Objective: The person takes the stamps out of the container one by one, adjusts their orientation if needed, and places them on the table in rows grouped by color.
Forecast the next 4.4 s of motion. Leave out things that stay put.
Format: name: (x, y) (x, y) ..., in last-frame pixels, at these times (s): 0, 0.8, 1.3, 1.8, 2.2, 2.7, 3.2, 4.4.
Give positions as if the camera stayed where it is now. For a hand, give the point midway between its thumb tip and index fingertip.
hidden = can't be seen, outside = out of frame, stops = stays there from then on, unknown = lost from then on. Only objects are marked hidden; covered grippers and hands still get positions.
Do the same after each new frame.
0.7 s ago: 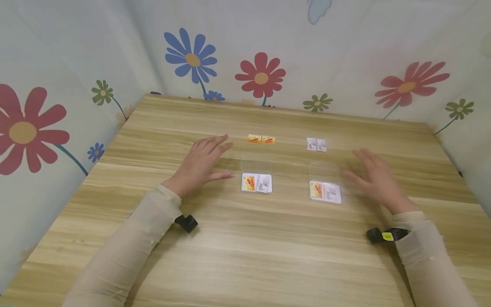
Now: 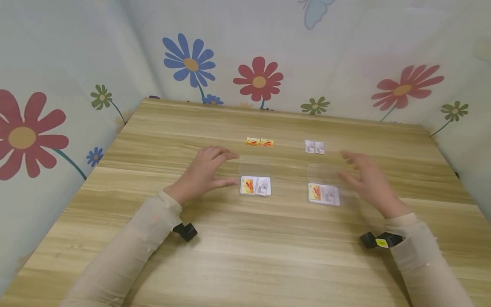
left hand: (233, 170) (234, 177) (236, 182) stops
right hand: (331, 162) (303, 170) (286, 175) (275, 177) (264, 178) (252, 181) (245, 181) (241, 184)

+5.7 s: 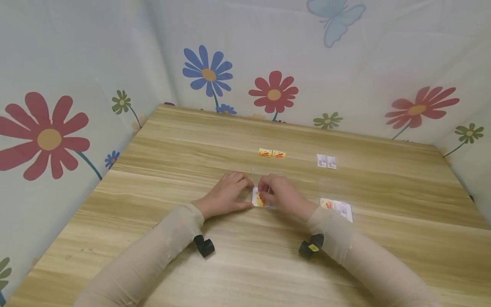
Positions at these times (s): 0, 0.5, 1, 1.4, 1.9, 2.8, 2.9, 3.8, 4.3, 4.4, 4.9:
yellow and red stamp: (260, 198) (262, 196) (265, 188) (269, 177) (275, 167) (285, 153) (286, 152) (294, 153) stops
right hand: (255, 192) (259, 191) (263, 183) (270, 175) (276, 166) (285, 154) (286, 153) (294, 153) (294, 156) stops

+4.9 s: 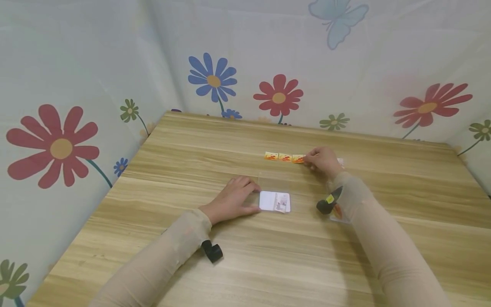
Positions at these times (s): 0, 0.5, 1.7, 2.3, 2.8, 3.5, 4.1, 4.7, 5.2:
right hand: (298, 159) (300, 159) (305, 153) (300, 162) (294, 173) (287, 187) (282, 196) stops

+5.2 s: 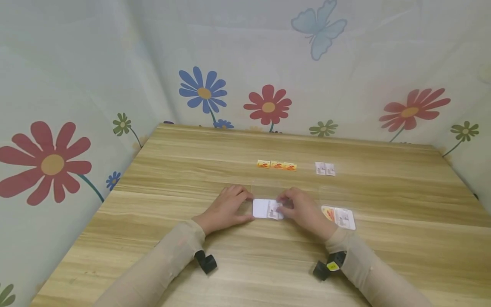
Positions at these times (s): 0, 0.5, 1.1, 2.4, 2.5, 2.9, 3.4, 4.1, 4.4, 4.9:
white and purple stamp: (274, 210) (274, 210) (274, 209) (275, 212) (275, 212) (277, 212) (281, 207) (290, 192) (295, 185) (302, 177)
right hand: (272, 204) (271, 204) (271, 204) (273, 203) (273, 203) (274, 201) (278, 197) (289, 184) (293, 177) (301, 169)

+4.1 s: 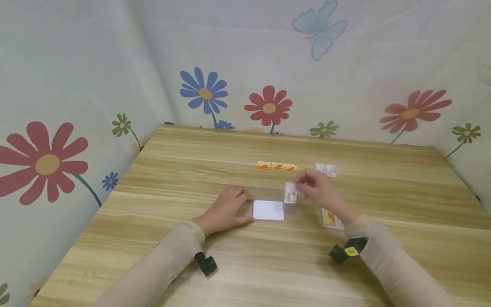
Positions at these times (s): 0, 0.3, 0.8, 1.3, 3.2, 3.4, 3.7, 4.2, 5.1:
white and purple stamp: (290, 193) (295, 186) (303, 178) (312, 170) (341, 167) (342, 167) (343, 169) stops
right hand: (289, 184) (294, 178) (301, 170) (309, 162) (337, 158) (339, 160) (341, 162) (338, 165) (337, 166)

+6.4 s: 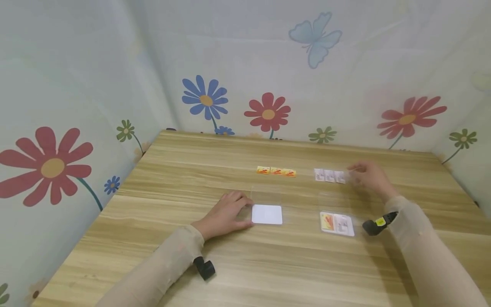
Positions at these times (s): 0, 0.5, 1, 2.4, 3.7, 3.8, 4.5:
left hand: (249, 212) (252, 211) (261, 212) (300, 214) (315, 217) stops
right hand: (342, 171) (342, 175) (340, 180) (328, 202) (322, 212) (322, 212) (320, 216)

